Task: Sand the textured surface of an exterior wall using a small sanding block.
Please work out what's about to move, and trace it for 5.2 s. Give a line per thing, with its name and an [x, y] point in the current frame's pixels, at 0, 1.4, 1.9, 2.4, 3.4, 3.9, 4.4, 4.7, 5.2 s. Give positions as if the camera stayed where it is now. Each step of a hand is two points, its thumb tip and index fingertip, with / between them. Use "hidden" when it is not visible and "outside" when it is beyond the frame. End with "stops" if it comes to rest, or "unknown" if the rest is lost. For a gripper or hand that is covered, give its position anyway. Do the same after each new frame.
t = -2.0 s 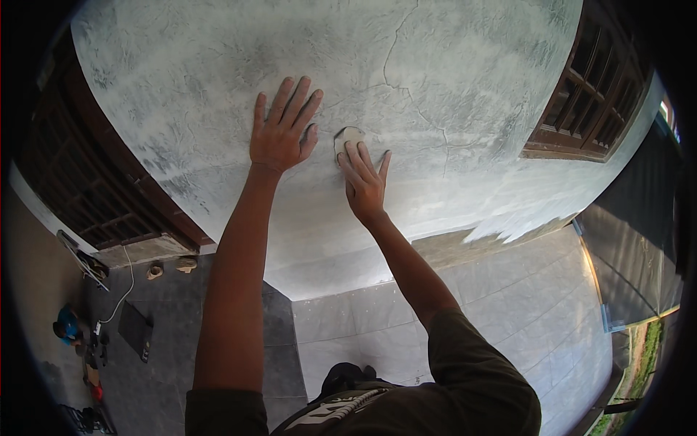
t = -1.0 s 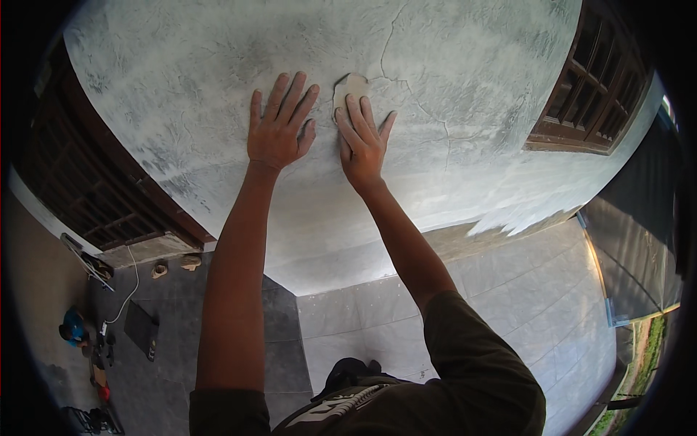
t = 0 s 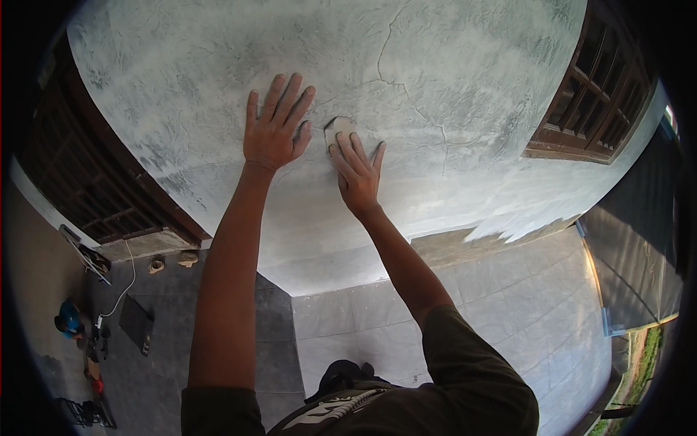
small pale sanding block: [339, 133] [349, 126] [346, 137] [368, 101] [350, 137] [345, 143] [367, 110] [346, 130] [365, 110]
left hand: [304, 122]/[311, 89] [307, 122]/[315, 89] [304, 122]/[313, 91] [308, 137]/[319, 110] [301, 151]/[311, 120] unknown
right hand: [339, 161]/[328, 144] [345, 157]/[336, 140] [339, 162]/[331, 144] [344, 137]/[342, 113] [328, 158]/[331, 138] [324, 166]/[326, 144] [334, 151]/[336, 127] [329, 160]/[328, 138] [333, 151]/[335, 127]

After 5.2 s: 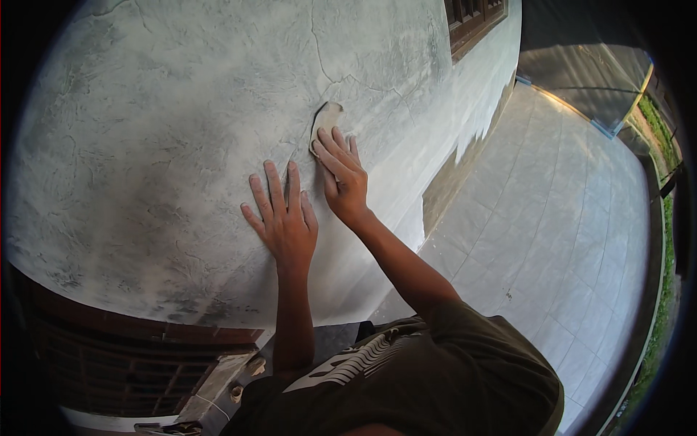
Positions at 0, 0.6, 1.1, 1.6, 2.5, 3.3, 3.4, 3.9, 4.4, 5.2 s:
small pale sanding block: [326, 122] [341, 156] [327, 115] [328, 141] [341, 160] [328, 129] [325, 117] [334, 163] [337, 159] [340, 164]
right hand: [326, 174]/[314, 153] [332, 188]/[325, 170] [321, 163]/[316, 141] [328, 184]/[319, 166] [336, 190]/[327, 173] [328, 168]/[317, 150] [326, 164]/[316, 147] [335, 198]/[325, 183] [335, 193]/[325, 178] [341, 190]/[327, 178]

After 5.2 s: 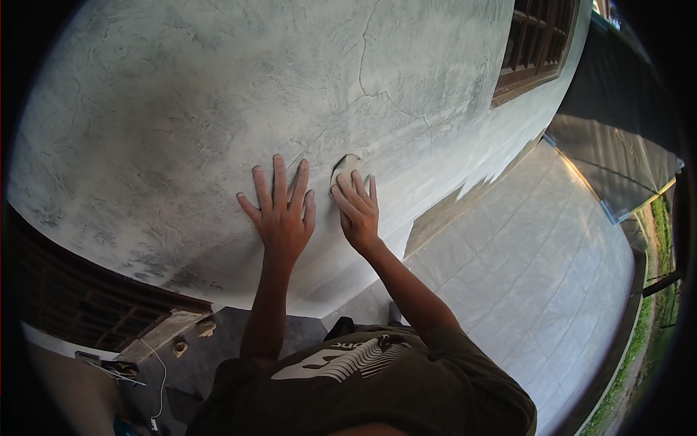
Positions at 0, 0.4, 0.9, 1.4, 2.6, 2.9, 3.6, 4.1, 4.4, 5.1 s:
small pale sanding block: [345, 170] [328, 123] [317, 175] [288, 160] [321, 168] [328, 170] [285, 141] [334, 153] [289, 114] [294, 127]
left hand: [305, 193]/[302, 164] [326, 167]/[340, 139] [347, 171]/[326, 161] [332, 145]/[300, 142] unknown
right hand: [338, 196]/[328, 181] [365, 172]/[348, 153] [362, 134]/[339, 129] [364, 135]/[341, 129] [360, 129]/[335, 128] [361, 132]/[336, 130] [360, 129]/[334, 126] [365, 124]/[340, 118] [366, 116]/[340, 108] [366, 115]/[342, 108]

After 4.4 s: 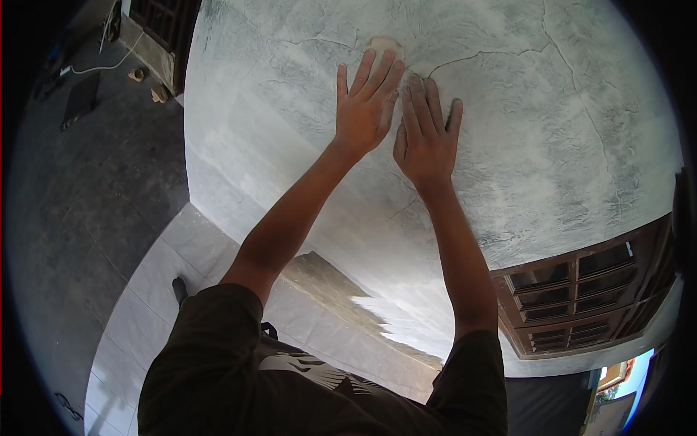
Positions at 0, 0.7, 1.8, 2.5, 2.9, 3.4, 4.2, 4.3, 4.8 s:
small pale sanding block: [383, 51] [372, 60] [352, 110] [355, 96] [357, 83] [347, 112] [344, 112] [355, 81] [372, 31]
left hand: [384, 105]/[395, 75] [383, 106]/[388, 74] [366, 134]/[372, 107] [367, 127]/[376, 100] [369, 123]/[373, 94] [358, 138]/[362, 111] [361, 128]/[366, 101] [370, 112]/[375, 83] [381, 86]/[388, 55]

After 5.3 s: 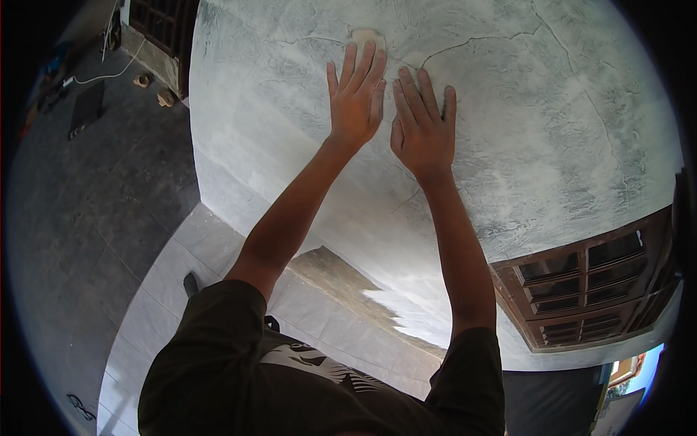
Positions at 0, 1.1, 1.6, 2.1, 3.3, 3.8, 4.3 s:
small pale sanding block: [366, 43] [359, 57] [363, 42] [380, 38] [371, 57] [380, 39] [372, 45]
left hand: [376, 95]/[378, 65] [377, 87]/[377, 56] [374, 86]/[375, 55] [387, 86]/[393, 56] [376, 102]/[384, 75] [390, 90]/[394, 58] [379, 94]/[384, 64]
right hand: [403, 114]/[396, 85] [400, 115]/[394, 87] [412, 104]/[408, 74] [413, 106]/[408, 72] [416, 103]/[410, 70] [417, 104]/[412, 70] [412, 104]/[407, 68]

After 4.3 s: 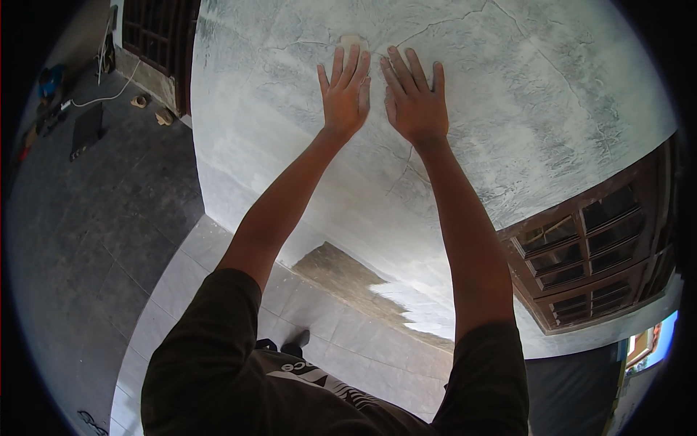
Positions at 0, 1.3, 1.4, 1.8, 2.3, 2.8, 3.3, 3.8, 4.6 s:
small pale sanding block: [352, 46] [346, 99] [344, 96] [352, 92] [342, 74] [310, 72] [322, 86] [344, 102] [345, 110]
left hand: [362, 87]/[364, 61] [356, 123]/[359, 99] [356, 120]/[358, 95] [365, 117]/[363, 90] [361, 98]/[351, 73] [347, 93]/[331, 72] [361, 114]/[345, 91] [366, 121]/[354, 98] [367, 131]/[354, 107]

